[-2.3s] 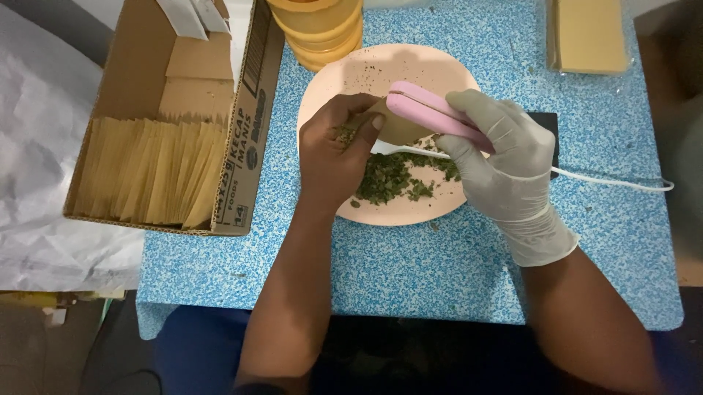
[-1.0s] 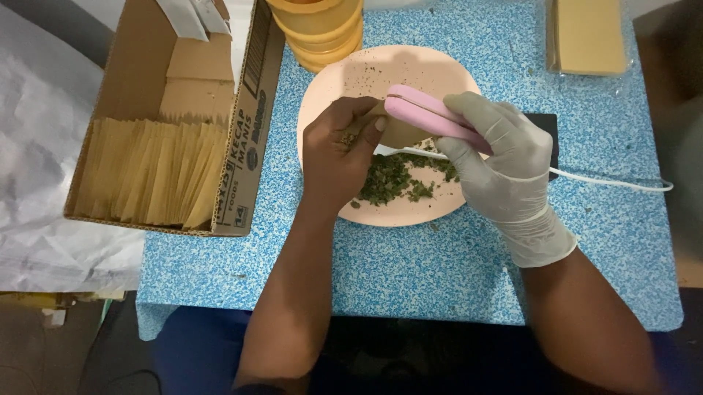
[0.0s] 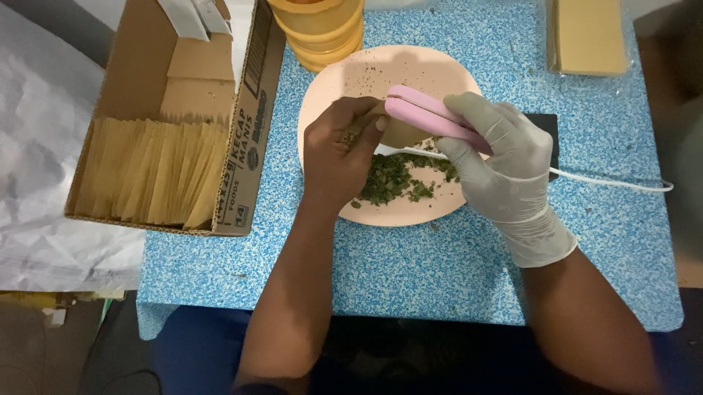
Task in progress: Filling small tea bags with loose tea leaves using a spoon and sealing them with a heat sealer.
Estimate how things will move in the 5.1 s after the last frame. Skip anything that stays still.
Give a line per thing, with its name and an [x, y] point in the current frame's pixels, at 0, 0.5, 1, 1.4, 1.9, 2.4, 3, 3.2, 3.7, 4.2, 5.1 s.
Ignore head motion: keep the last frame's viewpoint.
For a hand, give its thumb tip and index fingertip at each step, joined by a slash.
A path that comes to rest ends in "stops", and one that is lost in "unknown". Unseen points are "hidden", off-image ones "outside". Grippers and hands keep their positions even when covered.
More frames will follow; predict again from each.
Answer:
pink heat sealer: [440, 117] [440, 118] [440, 118] [440, 118] [440, 118] [473, 93] [610, 96] [612, 103] [605, 122] [602, 137] [602, 137]
brown paper tea bag: [399, 128] [398, 129] [398, 129] [398, 129] [399, 129] [401, 118] [391, 115] [394, 119] [400, 120] [407, 111] [410, 138]
left hand: [381, 119]/[378, 104] [381, 119]/[379, 104] [378, 119]/[377, 105] [379, 119]/[378, 105] [378, 119]/[380, 105] [373, 116]/[375, 109] [361, 107]/[373, 98] [368, 108]/[375, 104] [378, 111]/[376, 103] [381, 115]/[378, 103] [368, 118]/[369, 76]
right hand: [445, 134]/[453, 101] [443, 132]/[454, 100] [445, 131]/[454, 101] [446, 132]/[453, 100] [444, 131]/[454, 101] [466, 122]/[488, 68] [603, 122]/[611, 116] [603, 130]/[626, 97] [582, 135]/[623, 105] [428, 141]/[439, 88] [441, 145]/[455, 100]

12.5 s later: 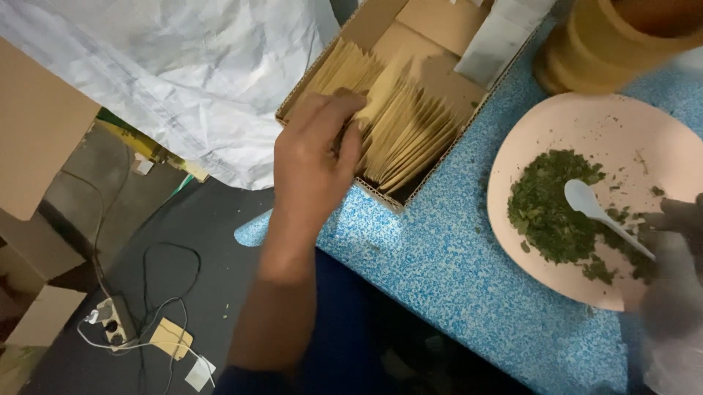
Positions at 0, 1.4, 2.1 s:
right hand: [662, 228]/[677, 202] [401, 97]/[373, 70] [386, 126]/[373, 77]

